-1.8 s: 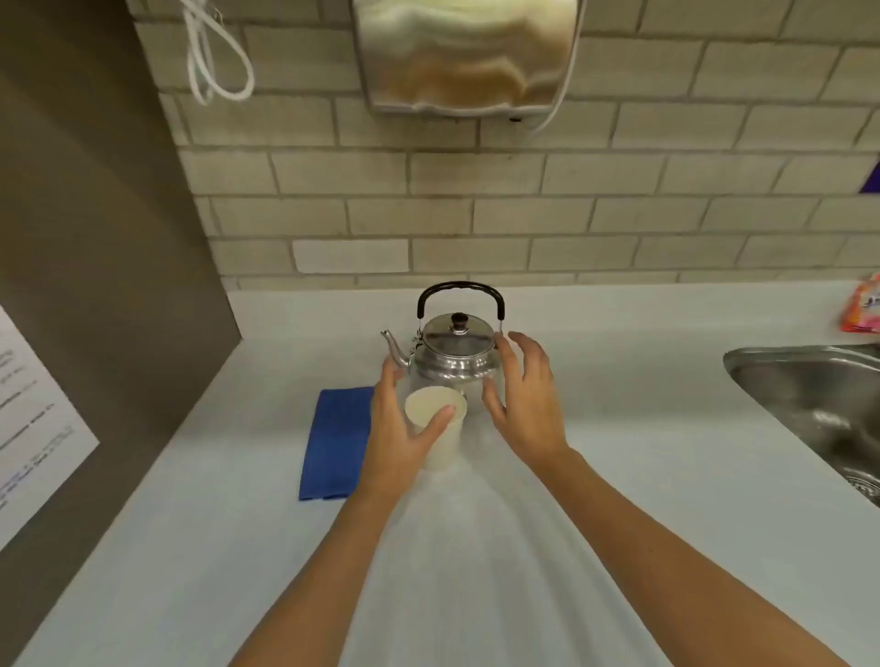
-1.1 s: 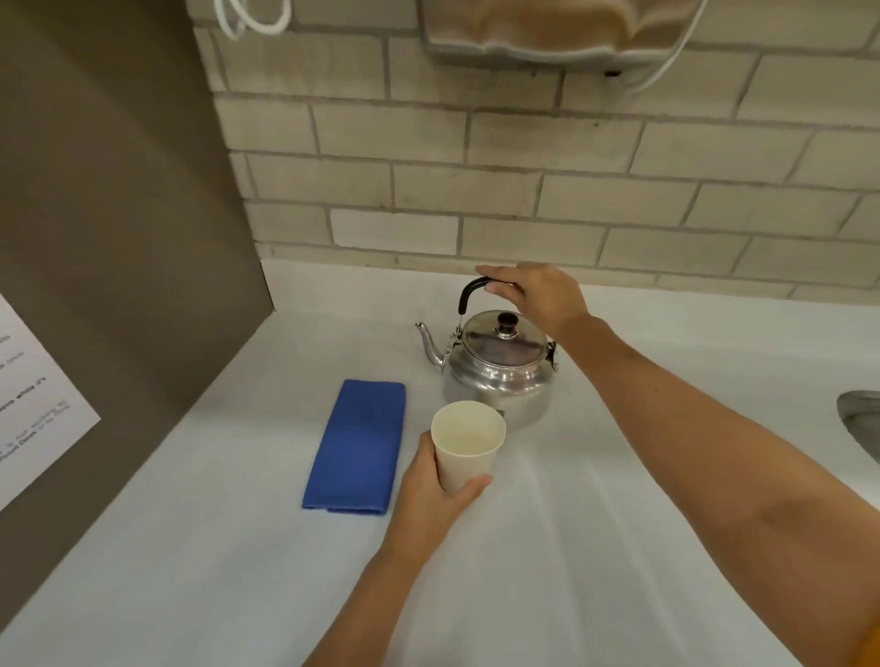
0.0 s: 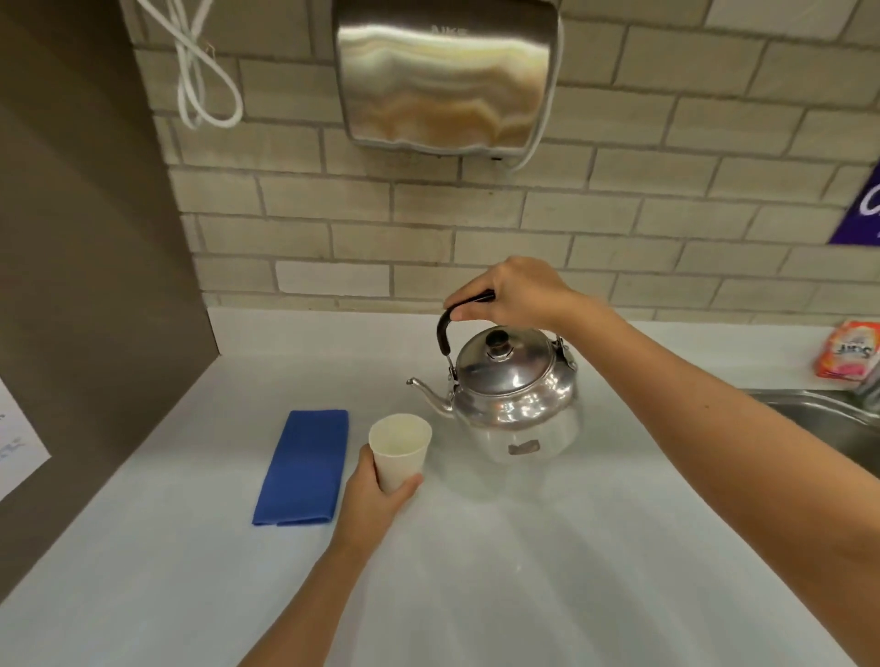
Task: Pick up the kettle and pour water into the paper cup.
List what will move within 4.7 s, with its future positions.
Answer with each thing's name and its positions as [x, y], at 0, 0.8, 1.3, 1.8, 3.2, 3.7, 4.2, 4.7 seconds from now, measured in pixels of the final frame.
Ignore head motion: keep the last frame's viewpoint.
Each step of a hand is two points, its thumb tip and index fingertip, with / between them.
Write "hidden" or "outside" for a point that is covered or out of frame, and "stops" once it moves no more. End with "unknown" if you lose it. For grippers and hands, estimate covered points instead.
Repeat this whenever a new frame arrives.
silver kettle with black handle: [514, 391] [538, 404] [539, 402] [538, 403] [533, 399] [528, 399] stops
right hand: [449, 310]/[441, 299] [429, 347]/[423, 335] [428, 348]/[422, 337] [423, 350]/[418, 339] [417, 348]/[411, 336] [412, 347]/[405, 337] [410, 349]/[405, 337] [424, 343]/[419, 332]

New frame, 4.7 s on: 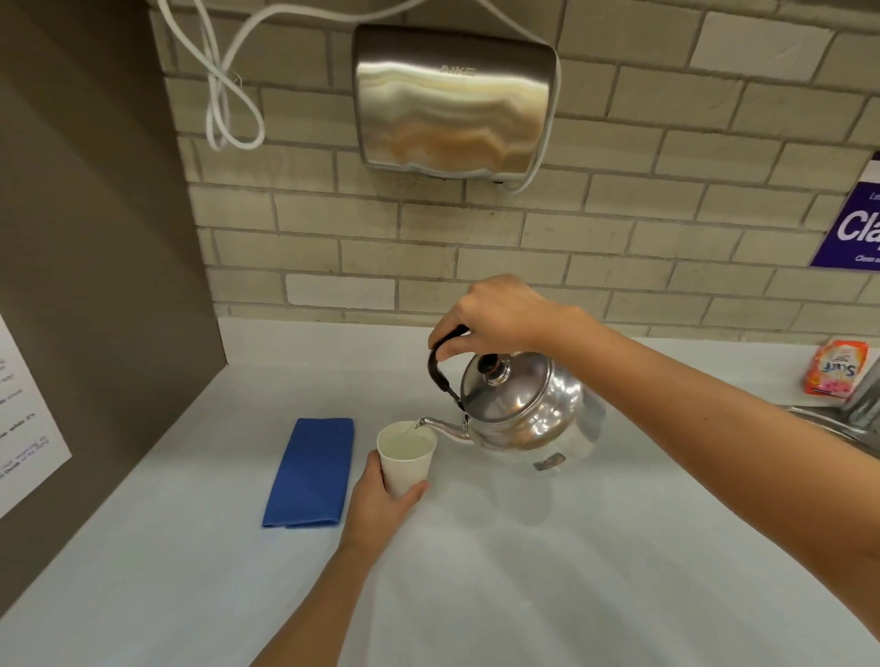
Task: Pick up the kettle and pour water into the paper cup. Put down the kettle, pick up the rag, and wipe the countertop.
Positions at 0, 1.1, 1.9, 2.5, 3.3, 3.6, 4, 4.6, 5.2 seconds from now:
silver kettle with black handle: [528, 404] [435, 403] stops
folded blue rag: [311, 472] [311, 472] [316, 472] [210, 552] [441, 639] [386, 645] [549, 583] [540, 460] [554, 478]
left hand: [428, 480]/[395, 446] [429, 485]/[399, 447] [343, 442]/[341, 418] [244, 522]/[239, 483] [462, 601]/[440, 546] [408, 606]/[385, 556] [572, 551]/[547, 507] [560, 444]/[545, 419] [571, 459]/[554, 433]
right hand: [434, 352]/[429, 342] [415, 333]/[413, 329] [490, 508]/[488, 482] [495, 509]/[498, 481] [548, 517]/[543, 486] [591, 514]/[583, 485] [597, 505]/[584, 476] [630, 489]/[616, 465] [631, 487]/[616, 464]

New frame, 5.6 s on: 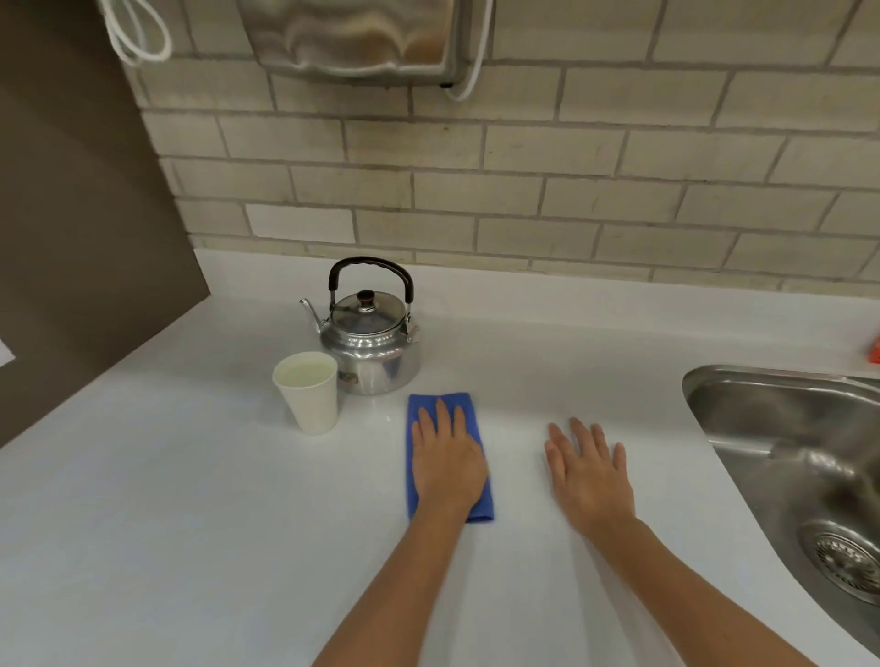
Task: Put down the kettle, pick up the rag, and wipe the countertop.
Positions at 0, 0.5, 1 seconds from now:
folded blue rag: [447, 457] [210, 537] [142, 520]
left hand: [466, 434]/[451, 400] [230, 502]/[217, 467] [165, 490]/[156, 470]
right hand: [552, 446]/[555, 420] [401, 457]/[401, 431] [411, 449]/[407, 427]

